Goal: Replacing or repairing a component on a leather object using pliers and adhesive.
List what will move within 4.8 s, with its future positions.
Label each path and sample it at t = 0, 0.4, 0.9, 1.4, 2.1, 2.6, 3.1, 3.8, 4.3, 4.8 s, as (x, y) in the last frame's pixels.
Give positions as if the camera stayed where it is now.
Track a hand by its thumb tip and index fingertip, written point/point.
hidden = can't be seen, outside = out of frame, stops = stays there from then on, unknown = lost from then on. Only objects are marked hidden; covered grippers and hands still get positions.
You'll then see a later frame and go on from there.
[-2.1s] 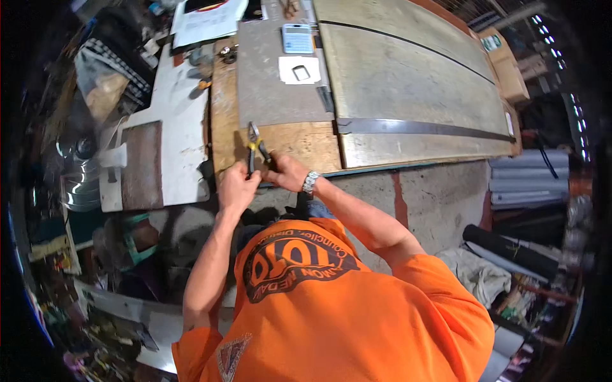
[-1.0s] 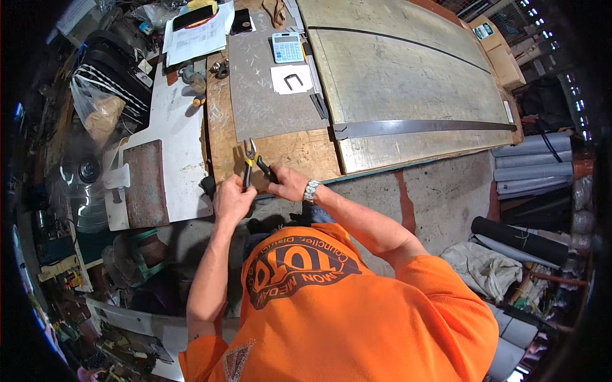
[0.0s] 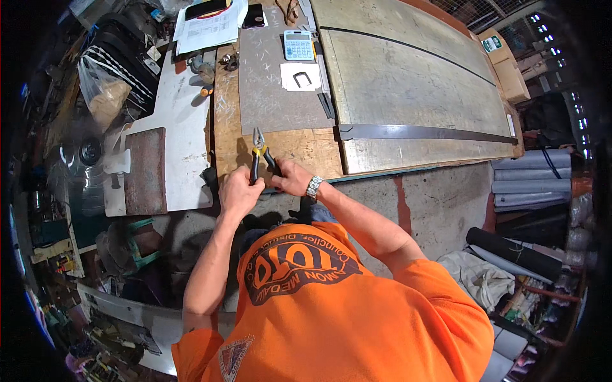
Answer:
right hand: (272, 179)/(274, 172) (277, 181)/(281, 176) (278, 181)/(281, 176) (275, 173)/(274, 168) (271, 173)/(274, 164) (279, 177)/(280, 169) (286, 174)/(286, 166) (275, 184)/(276, 180) (276, 182)/(281, 175) (271, 179)/(275, 171)

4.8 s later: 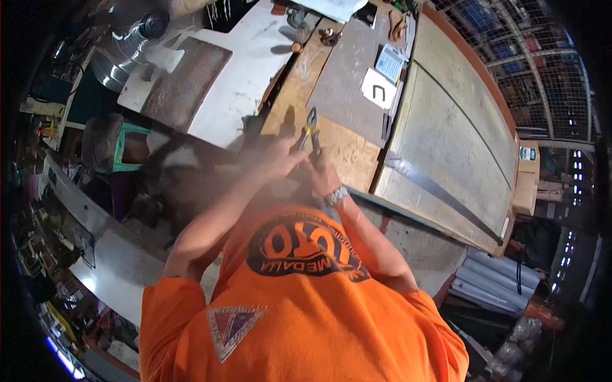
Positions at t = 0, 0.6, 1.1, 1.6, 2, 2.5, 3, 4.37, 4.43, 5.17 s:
pliers with black and yellow handles: (311, 132) (310, 137) (314, 142) (308, 138) (310, 140) (306, 141) (313, 141) stops
left hand: (305, 152)/(297, 154) (293, 149)/(286, 142) (292, 140)/(294, 131) (299, 156)/(300, 141) (290, 147)/(294, 134) (284, 145)/(287, 133) (291, 144)/(299, 132) (291, 145)/(298, 140) (291, 146)/(298, 142) (293, 150)/(297, 138)
right hand: (307, 162)/(314, 157) (308, 162)/(316, 165) (301, 172)/(312, 176) (327, 207)/(330, 209) (352, 190)/(353, 190) (359, 195)/(359, 194) stops

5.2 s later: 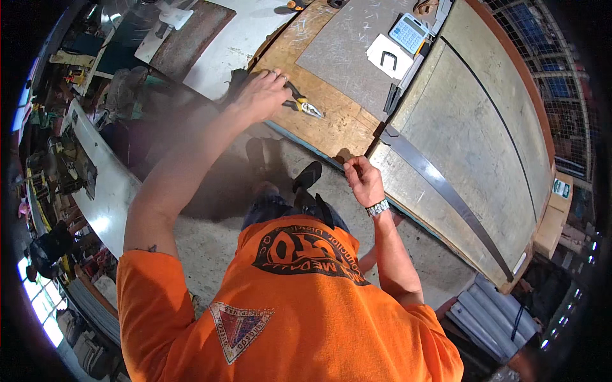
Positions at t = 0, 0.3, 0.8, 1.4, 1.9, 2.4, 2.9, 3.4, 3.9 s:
pliers with black and yellow handles: (295, 101) (297, 99) (304, 99) (303, 102) (288, 90) stops
left hand: (277, 107)/(284, 95) (277, 105)/(286, 94) (299, 100)/(302, 92) (295, 112)/(295, 90) (326, 247)/(331, 232) (428, 271)/(438, 263) (498, 262)/(504, 256) (494, 264)/(500, 253) (493, 267)/(498, 255)
right hand: (347, 167)/(350, 169) (345, 173)/(348, 175) (354, 234)/(353, 238) (362, 258)/(358, 261) (363, 287)/(368, 284) (368, 293)/(364, 294) (447, 278)/(450, 279) (469, 216)/(473, 205) (457, 229)/(458, 219)

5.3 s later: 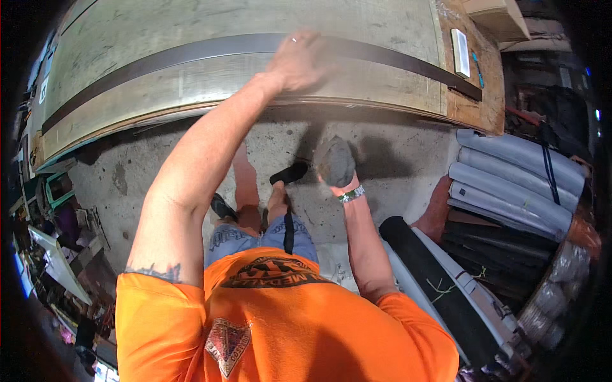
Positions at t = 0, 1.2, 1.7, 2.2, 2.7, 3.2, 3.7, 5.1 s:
pliers with black and yellow handles: (33, 157) (33, 157) (34, 158) (42, 148) (43, 151) (42, 150) (43, 150) (38, 161)
dark crumpled rag: (337, 161) (61, 215) (25, 153) (35, 146) (36, 154) (34, 153) (33, 148) (40, 147)
left hand: (335, 71)/(325, 45) (66, 243)/(65, 240) (29, 179)/(27, 177) (34, 162)/(35, 162) (34, 165)/(35, 163) (33, 164)/(34, 162) (33, 164)/(34, 162) (29, 179)/(30, 176)
right hand: (336, 156)/(326, 144) (61, 220)/(63, 203) (27, 158)/(29, 150) (38, 153)/(37, 149) (40, 163)/(38, 156) (36, 154)/(36, 150) (36, 156)/(35, 148) (31, 175)/(34, 173)

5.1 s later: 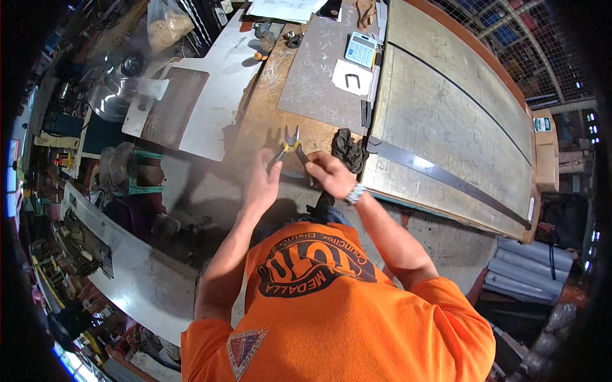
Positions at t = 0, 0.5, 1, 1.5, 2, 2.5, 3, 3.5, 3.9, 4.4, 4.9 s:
pliers with black and yellow handles: (290, 148) (293, 129) (284, 134) (279, 139) (287, 139) (290, 140) (292, 135) (291, 135) (287, 140) (282, 137) (277, 132)
left hand: (278, 162)/(271, 155) (292, 152)/(288, 150) (287, 159)/(282, 153) (274, 158)/(271, 149) (285, 155)/(281, 148) (286, 160)/(277, 153) (292, 155)/(287, 147) (292, 155)/(287, 148) (287, 155)/(283, 155) (286, 153)/(278, 155) (284, 150)/(276, 145)
right hand: (309, 166)/(307, 167) (308, 151)/(310, 156) (304, 159)/(304, 151) (293, 167)/(295, 156) (301, 163)/(305, 152) (294, 173)/(299, 165) (295, 171)/(303, 165) (300, 170)/(304, 164) (305, 169)/(310, 161) (306, 162)/(312, 154) (298, 162)/(304, 154)

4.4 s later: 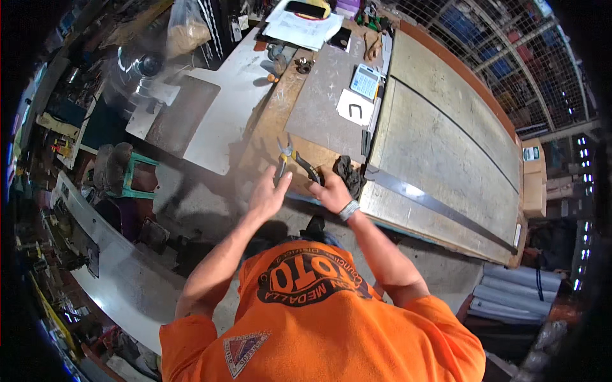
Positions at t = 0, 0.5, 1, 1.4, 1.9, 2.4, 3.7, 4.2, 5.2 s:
pliers with black and yellow handles: (288, 158) (283, 153) (291, 151) (289, 152) (291, 160) (287, 167) (291, 172) (289, 172) (311, 167)
left hand: (290, 173)/(281, 175) (289, 170)/(280, 165) (293, 170)/(284, 169) (292, 173)/(285, 172) (291, 175)/(284, 176) (288, 182)/(281, 184) (295, 187)/(286, 186) (294, 186)/(286, 183) (309, 178)/(299, 174)
right hand: (307, 183)/(313, 176) (299, 183)/(305, 175) (298, 180)/(303, 172) (303, 178)/(309, 172) (298, 187)/(302, 182) (300, 190)/(304, 184) (302, 193)/(309, 185) (300, 200)/(305, 190) (312, 195)/(313, 190)

